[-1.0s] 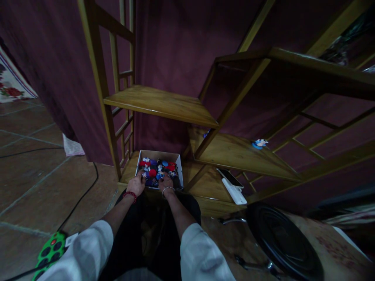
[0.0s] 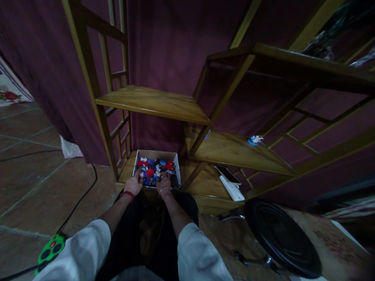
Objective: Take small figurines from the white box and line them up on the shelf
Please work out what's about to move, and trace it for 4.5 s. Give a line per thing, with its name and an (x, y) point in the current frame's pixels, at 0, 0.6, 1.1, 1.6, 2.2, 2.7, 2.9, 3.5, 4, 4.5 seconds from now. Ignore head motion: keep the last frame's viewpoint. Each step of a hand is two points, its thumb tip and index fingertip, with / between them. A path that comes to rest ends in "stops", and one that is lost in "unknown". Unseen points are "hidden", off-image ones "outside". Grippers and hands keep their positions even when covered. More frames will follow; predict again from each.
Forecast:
right hand: (160, 180)/(160, 174) (158, 181)/(157, 173) (170, 177)/(166, 174) (166, 181)/(163, 181) (166, 181)/(164, 177) unknown

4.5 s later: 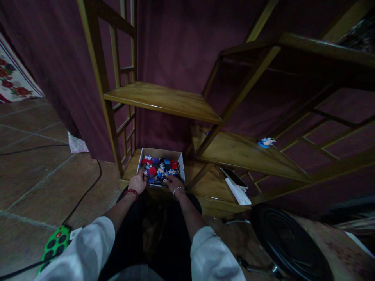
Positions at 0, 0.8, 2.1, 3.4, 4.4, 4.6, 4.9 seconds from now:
right hand: (166, 181)/(165, 178) (159, 173)/(156, 169) (157, 173)/(157, 170) (154, 177)/(149, 175) (155, 174)/(153, 172) (158, 171)/(155, 168) (158, 169)/(156, 165)

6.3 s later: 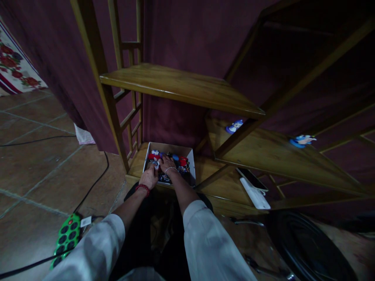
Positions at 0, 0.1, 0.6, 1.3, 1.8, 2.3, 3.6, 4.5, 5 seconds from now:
small purple and white figurine: (156, 165) (156, 166) (156, 166) (156, 166) (156, 165) (157, 167) (158, 167) (164, 172) (163, 171)
left hand: (157, 171)/(156, 166) (157, 170)/(156, 166) (156, 170)/(156, 165) (156, 170)/(156, 165) (156, 171)/(156, 165) (157, 172)/(157, 166) (158, 173)/(158, 167) (161, 175)/(163, 169) (159, 176)/(160, 169)
right hand: (160, 160)/(162, 156) (160, 160)/(161, 156) (161, 160)/(163, 156) (160, 161)/(160, 156) (163, 162)/(162, 156) (180, 166)/(178, 161) (180, 165)/(177, 162) (163, 175)/(162, 174) (165, 173)/(164, 173)

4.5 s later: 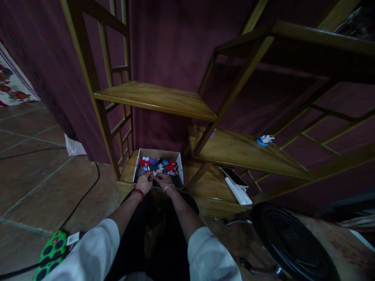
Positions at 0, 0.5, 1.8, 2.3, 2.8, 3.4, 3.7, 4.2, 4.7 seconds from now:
right hand: (153, 178)/(153, 177) (155, 175)/(154, 176) (159, 170)/(159, 169) (155, 171)/(157, 167) (154, 171)/(155, 167) unknown

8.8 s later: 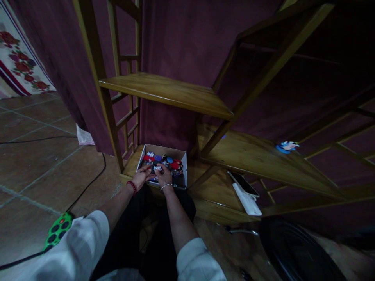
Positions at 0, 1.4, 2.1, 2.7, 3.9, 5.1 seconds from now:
left hand: (152, 170)/(153, 164) (153, 171)/(154, 168) (153, 171)/(155, 167) (152, 169)/(153, 166) (152, 167)/(152, 172) (154, 169)/(154, 169)

